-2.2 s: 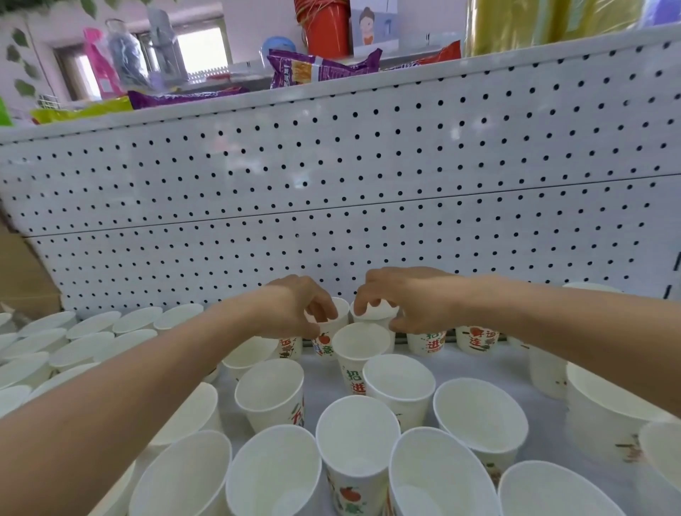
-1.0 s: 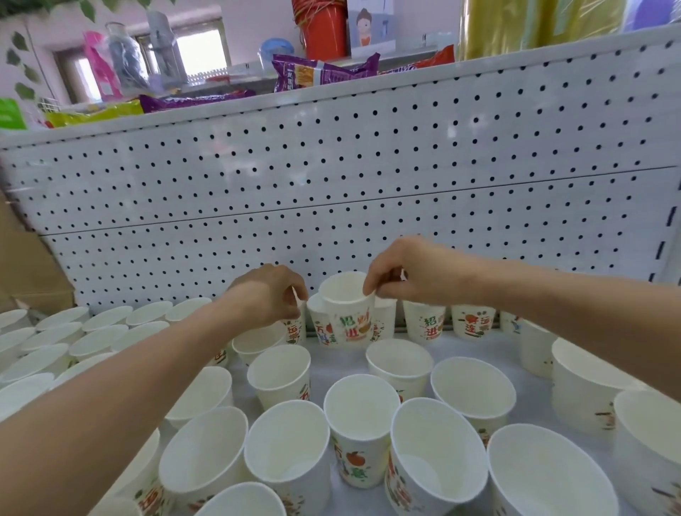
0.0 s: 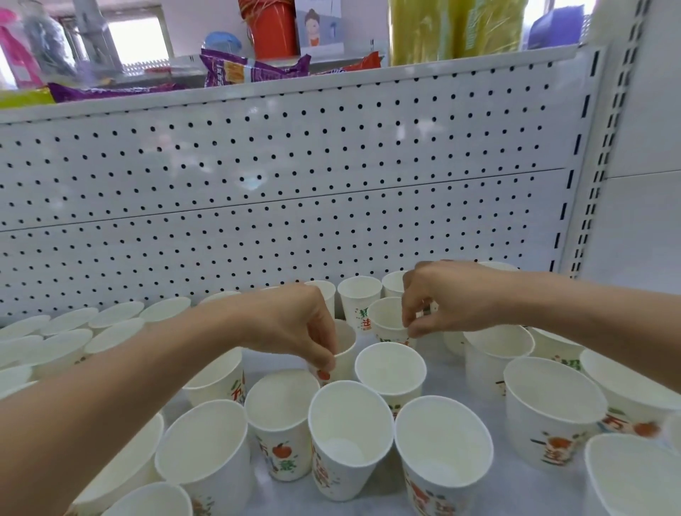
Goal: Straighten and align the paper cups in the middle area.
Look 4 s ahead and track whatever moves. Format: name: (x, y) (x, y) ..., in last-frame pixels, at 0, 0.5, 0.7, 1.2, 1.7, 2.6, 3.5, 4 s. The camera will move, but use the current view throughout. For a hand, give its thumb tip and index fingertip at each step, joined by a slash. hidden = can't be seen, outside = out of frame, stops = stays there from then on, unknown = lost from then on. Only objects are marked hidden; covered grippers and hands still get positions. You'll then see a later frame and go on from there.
paper cup with green and red lettering: (392, 322) (412, 329) (410, 326) (410, 325) (417, 326) (404, 342) stops
paper cup with orange fruit print: (334, 349) (345, 340) (347, 337) (357, 332) (365, 330) (359, 346) stops
paper cup with red lettering: (390, 375) (390, 375) (390, 375) (390, 375) (390, 375) (373, 340) (313, 342) (302, 349)
paper cup with orange fruit print: (283, 422) (283, 422) (283, 422) (283, 422) (283, 422) (263, 350) (258, 352) (245, 368)
left hand: (337, 366)/(337, 367) (355, 317)/(352, 284) (355, 339)/(349, 292) (378, 333)/(356, 293) (383, 307)/(356, 280) (270, 361)/(279, 311) (279, 344)/(264, 297) (307, 345)/(294, 311)
right hand: (404, 334)/(405, 329) (401, 325)/(394, 281) (399, 337)/(390, 275) (403, 329)/(394, 273) (393, 313)/(390, 275) (370, 355)/(328, 298) (297, 348)/(286, 296) (296, 344)/(289, 309)

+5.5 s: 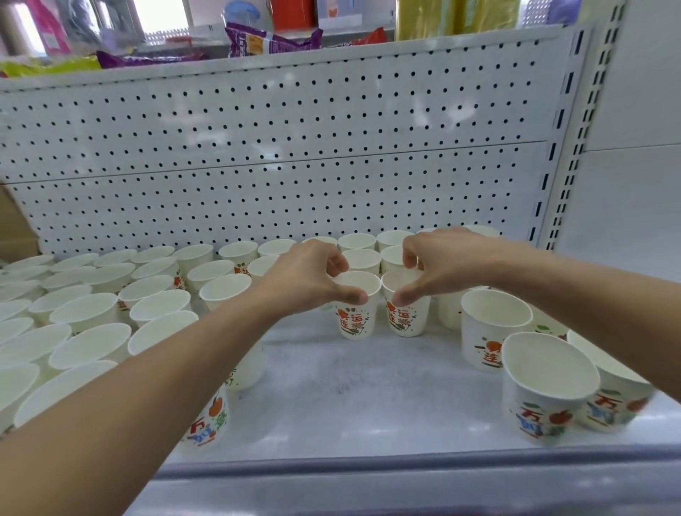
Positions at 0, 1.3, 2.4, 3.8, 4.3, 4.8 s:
paper cup with red lettering: (356, 304) (358, 291) stops
paper cup with red lettering: (243, 360) (240, 347) (364, 364) (420, 347) (423, 343) (424, 338)
paper cup with orange fruit print: (204, 413) (194, 391) (272, 382) (356, 352) (354, 361) (362, 349)
left hand: (369, 298)/(347, 268) (210, 397)/(178, 336) (287, 381)/(266, 329) (365, 350)/(350, 300) (378, 375)/(355, 305) (384, 343)/(360, 301)
right hand: (388, 301)/(406, 264) (201, 344)/(208, 299) (355, 366)/(336, 309) (402, 350)/(401, 279) (404, 339)/(415, 274) (408, 333)/(420, 273)

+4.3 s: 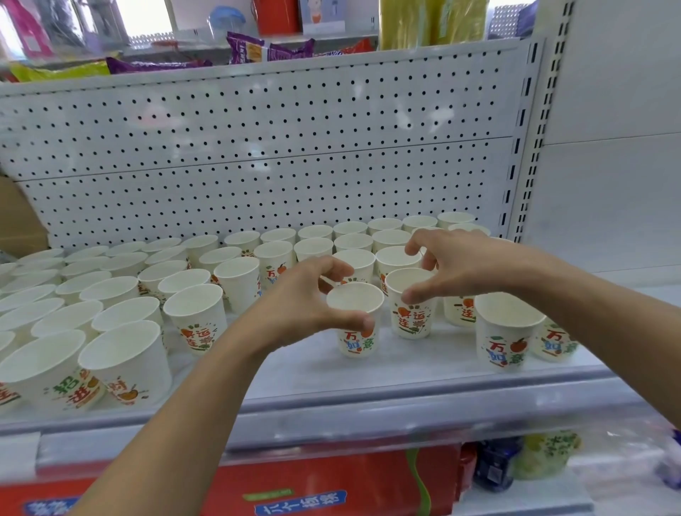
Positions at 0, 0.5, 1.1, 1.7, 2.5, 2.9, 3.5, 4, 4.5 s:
paper cup with orange fruit print: (355, 318) (361, 309) (363, 304) (362, 297) stops
paper cup with green and red lettering: (128, 364) (128, 364) (128, 364) (128, 364) (155, 363) (159, 361) (277, 333) (372, 341) (376, 341)
paper cup with red lettering: (197, 317) (197, 317) (197, 317) (196, 317) (195, 317) (188, 321) (363, 318) (442, 340) (445, 339)
left hand: (377, 321)/(354, 271) (380, 298)/(358, 270) (378, 289)/(354, 261) (234, 312)/(217, 287) (161, 351)/(133, 313) (166, 352)/(145, 322) (296, 328)/(262, 291) (410, 340)/(356, 291) (410, 329)/(358, 294)
right hand: (396, 296)/(403, 246) (399, 292)/(407, 246) (400, 288)/(410, 244) (254, 312)/(247, 280) (168, 320)/(197, 268) (161, 317)/(186, 266) (339, 309)/(355, 238) (414, 326)/(431, 264) (412, 322)/(424, 257)

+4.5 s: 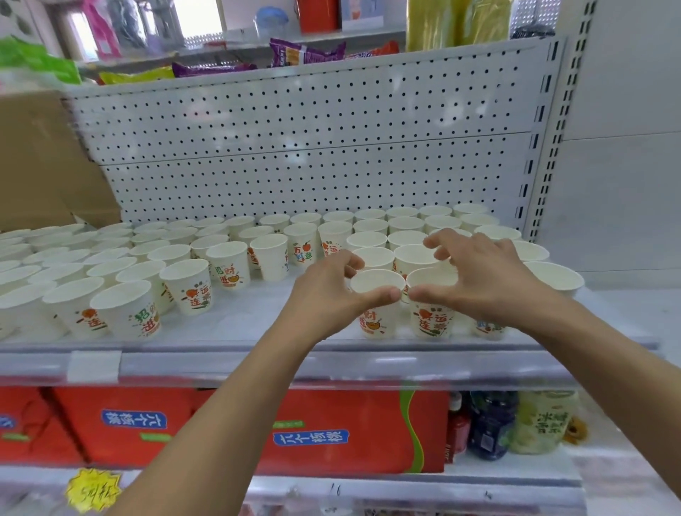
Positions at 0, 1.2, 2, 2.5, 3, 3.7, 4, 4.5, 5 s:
paper cup with red lettering: (433, 301) (427, 315) (427, 315) (427, 315) (427, 315) (427, 315) (427, 315) (427, 315) hidden
paper cup with green and red lettering: (229, 265) (239, 265) (281, 263) (285, 253) stops
paper cup with orange fruit print: (269, 256) (286, 261) (316, 260) (321, 250) stops
paper cup with red lettering: hidden hidden hidden (203, 249) (202, 248) (257, 264) (272, 284) (282, 280) (286, 279)
paper cup with red lettering: hidden hidden hidden (244, 239) (248, 243) (295, 243) (312, 277) (319, 275) (321, 276)
left hand: (401, 289)/(364, 263) (245, 265)/(250, 262) (285, 259)/(286, 231) (259, 202)/(257, 199) (212, 251)/(212, 246) (264, 254)/(265, 256) (290, 271)/(285, 266) (285, 274)/(280, 251) (203, 216)/(208, 214)
right hand: (405, 284)/(422, 234) (303, 256)/(295, 257) (301, 257)/(313, 227) (294, 230)/(306, 211) (248, 232)/(245, 230) (296, 232)/(295, 235) (305, 265)/(309, 266) (302, 266)/(312, 261) (259, 214)/(261, 217)

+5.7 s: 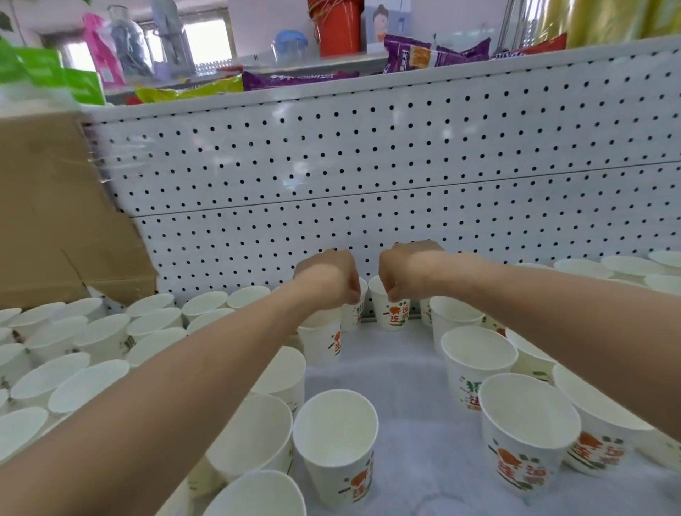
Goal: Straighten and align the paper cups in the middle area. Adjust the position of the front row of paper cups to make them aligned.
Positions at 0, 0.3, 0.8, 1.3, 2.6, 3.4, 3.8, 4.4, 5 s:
paper cup with red lettering: (390, 302) (393, 304) (395, 321) hidden hidden hidden hidden hidden hidden
paper cup with red lettering: hidden (274, 334) (271, 330) (328, 344) hidden (352, 322) stops
paper cup with red lettering: (320, 336) (320, 336) (313, 331) (393, 337) hidden (402, 319) stops
paper cup with red lettering: (337, 447) (337, 447) (337, 447) (337, 447) (356, 476) outside outside outside hidden
paper cup with green and red lettering: (256, 497) (256, 497) (256, 497) (256, 497) outside outside outside stops
paper cup with red lettering: hidden hidden hidden hidden hidden (189, 497) (189, 497) (189, 497) (147, 457)
paper cup with red lettering: hidden hidden hidden hidden hidden (273, 475) (273, 475) (273, 475) (245, 456)
left hand: (353, 295)/(353, 294) (343, 299)/(349, 295) (283, 322)/(275, 321) (311, 338)/(314, 334) outside/(262, 446) outside outside/(556, 492) outside/(477, 482) (182, 458)/(199, 394)
right hand: (389, 295)/(392, 289) (388, 292)/(395, 286) (333, 324)/(319, 314) (385, 330)/(389, 328) (326, 494)/(320, 366) outside/(656, 389) outside/(647, 398) outside/(574, 384) (232, 451)/(233, 431)

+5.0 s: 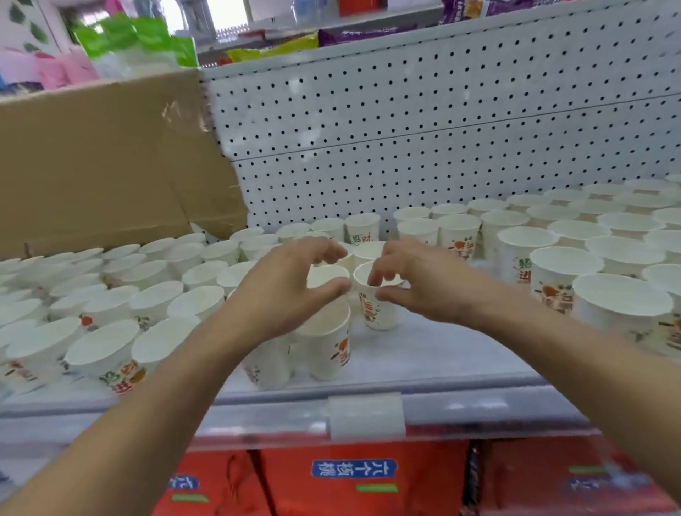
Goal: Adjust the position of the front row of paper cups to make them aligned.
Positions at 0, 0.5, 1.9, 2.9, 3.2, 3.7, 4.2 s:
paper cup with red lettering: (328, 283) (376, 267) (426, 254) stops
paper cup with red lettering: (378, 295) (445, 268) (472, 245) stops
paper cup with red lettering: (266, 360) (266, 360) (267, 345) (421, 317) (410, 288) (420, 296) (439, 290)
paper cup with red lettering: (323, 338) (323, 338) (322, 333) (470, 301) (478, 300) (479, 292) (483, 280)
left hand: (352, 281)/(350, 252) (388, 253)/(377, 229) (306, 275)/(305, 261) (424, 321)/(425, 292) (448, 311)/(414, 248) (438, 293)/(423, 240) (458, 282)/(431, 245)
right hand: (369, 291)/(366, 282) (461, 258)/(455, 258) (317, 343)/(315, 263) (442, 300)/(456, 241) (486, 320)/(456, 249) (471, 295)/(468, 232) (484, 276)/(482, 225)

